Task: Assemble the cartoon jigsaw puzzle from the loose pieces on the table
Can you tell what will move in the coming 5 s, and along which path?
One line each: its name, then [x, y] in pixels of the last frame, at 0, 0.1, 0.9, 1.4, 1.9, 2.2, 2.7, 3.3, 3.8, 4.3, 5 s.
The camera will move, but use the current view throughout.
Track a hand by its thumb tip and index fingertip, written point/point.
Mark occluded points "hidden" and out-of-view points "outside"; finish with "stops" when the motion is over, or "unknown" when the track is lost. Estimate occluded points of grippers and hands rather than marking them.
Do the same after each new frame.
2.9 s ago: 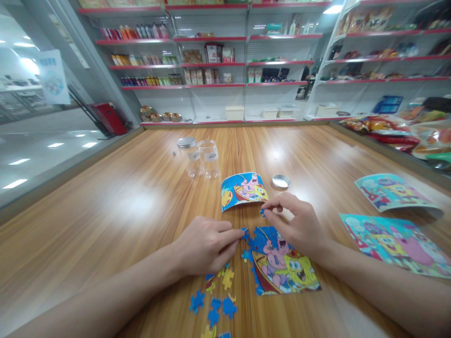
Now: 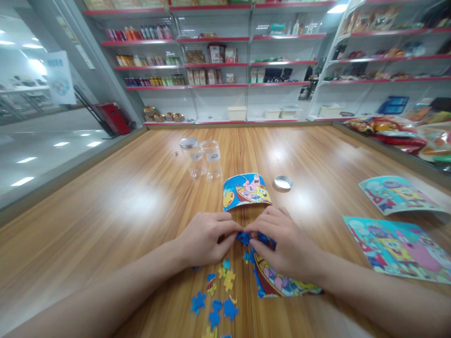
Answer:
blue puzzle piece with a white line: [246, 235] [246, 235] [243, 235] [243, 233] [240, 229] stops
plain blue puzzle piece: [243, 239] [243, 239] [239, 243] [237, 244] [238, 244] [236, 244] [233, 243] [233, 246] [237, 245] [237, 237] [238, 239]
left hand: [235, 235]/[241, 235] [235, 235]/[242, 235] [234, 236]/[244, 233] [232, 234]/[239, 235] [243, 250]/[235, 242] [230, 246]/[239, 245] [228, 245]/[233, 239] [227, 247]/[232, 245] [230, 248]/[232, 243] [230, 233]/[232, 227] [229, 237]/[238, 234]
right hand: [255, 239]/[246, 235] [255, 240]/[247, 237] [254, 253]/[243, 249] [253, 253]/[241, 248] [255, 245]/[246, 241] [254, 247]/[242, 238] stops

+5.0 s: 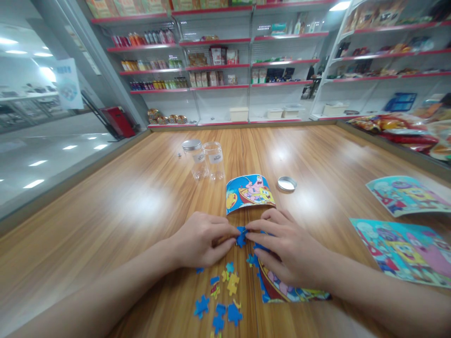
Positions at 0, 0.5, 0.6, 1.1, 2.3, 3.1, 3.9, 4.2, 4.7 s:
plain blue puzzle piece: [241, 241] [240, 244] [240, 245] [241, 245] [241, 253] stops
left hand: [232, 240]/[241, 237] [231, 243]/[244, 240] [231, 244]/[244, 242] [237, 250]/[237, 246] [234, 251]/[241, 251] [238, 255]/[244, 253] [238, 257]/[241, 251] [237, 255]/[242, 247] [238, 260]/[242, 253]
right hand: [257, 250]/[244, 240] [262, 239]/[249, 235] [260, 241]/[248, 235] [277, 223]/[261, 225] [275, 234]/[254, 228] [298, 215]/[291, 223] [293, 216]/[290, 225] [292, 217]/[288, 225] [285, 220]/[282, 235]

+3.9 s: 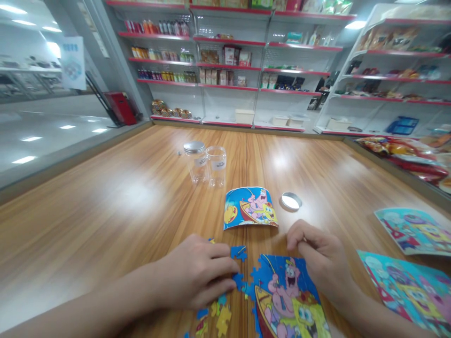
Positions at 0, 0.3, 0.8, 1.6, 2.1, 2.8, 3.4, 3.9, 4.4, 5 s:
plain blue puzzle piece: [239, 281] [239, 281] [237, 281] [239, 270] [241, 269] [236, 259] [242, 263] [243, 264] [244, 269] [247, 271]
left hand: [233, 285]/[237, 276] [232, 283]/[239, 272] [233, 290]/[237, 280] [230, 271]/[235, 271] [238, 274]/[239, 266] [231, 260]/[234, 257] [236, 267]/[227, 270] [239, 267]/[235, 266] [241, 271]/[235, 267] [242, 273]/[233, 273]
right hand: [299, 243]/[295, 255] [298, 244]/[293, 254] [290, 247]/[286, 266] [286, 252]/[280, 270] [280, 263]/[267, 271] [278, 265]/[267, 273] [274, 271]/[256, 277] [275, 277]/[260, 284] [270, 276]/[257, 281] [270, 275]/[258, 282]

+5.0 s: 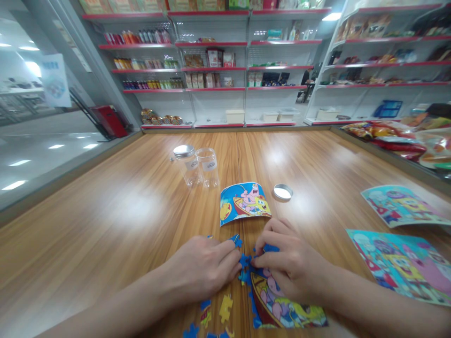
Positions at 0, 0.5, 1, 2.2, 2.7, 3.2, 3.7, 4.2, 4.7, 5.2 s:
left hand: [240, 264]/[232, 265] [238, 271]/[241, 266] [237, 273]/[245, 268] [240, 266]/[239, 263] [236, 274]/[245, 264] [236, 268]/[244, 262] [236, 268]/[241, 266] [235, 268]/[240, 265] [235, 264]/[250, 258] [236, 266]/[234, 264]

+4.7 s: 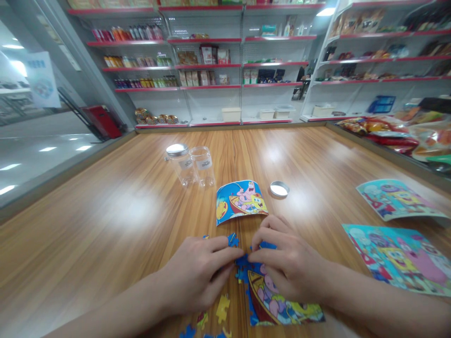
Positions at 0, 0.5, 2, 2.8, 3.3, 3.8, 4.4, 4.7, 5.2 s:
plain blue puzzle piece: [242, 262] [239, 262] [231, 262] [226, 266] [242, 262] hidden hidden hidden [241, 259]
left hand: [231, 263]/[247, 256] [233, 265]/[231, 263] [228, 259]/[223, 259] [226, 265]/[226, 260] [234, 263]/[232, 264] [235, 297]/[245, 293] [232, 290]/[242, 292] stops
right hand: [263, 259]/[251, 264] [264, 259]/[251, 265] [263, 259]/[250, 265] [264, 259]/[253, 265] [252, 264]/[242, 261] [242, 248]/[234, 252] [243, 253]/[239, 258] [242, 256]/[239, 260] [247, 243]/[238, 248]

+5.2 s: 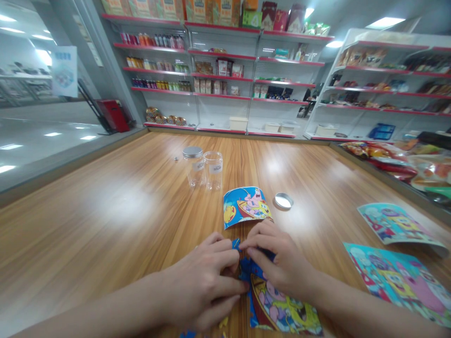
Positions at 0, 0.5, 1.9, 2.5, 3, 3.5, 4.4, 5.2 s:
plain blue puzzle piece: [245, 265] [245, 265] hidden [238, 259] stops
small blue puzzle piece: hidden hidden hidden outside outside outside hidden [246, 257]
left hand: [235, 294]/[244, 296] [235, 294]/[244, 296] [235, 292]/[247, 294] [229, 247]/[238, 243] [225, 245]/[237, 243] [224, 245]/[236, 242] [224, 243]/[237, 243] [221, 287]/[251, 290]
right hand: [252, 249]/[242, 254] [255, 262]/[246, 260] [248, 256]/[242, 258] [255, 261]/[247, 265] [250, 317]/[234, 321] outside [214, 337]/outside [254, 252]/[247, 252]

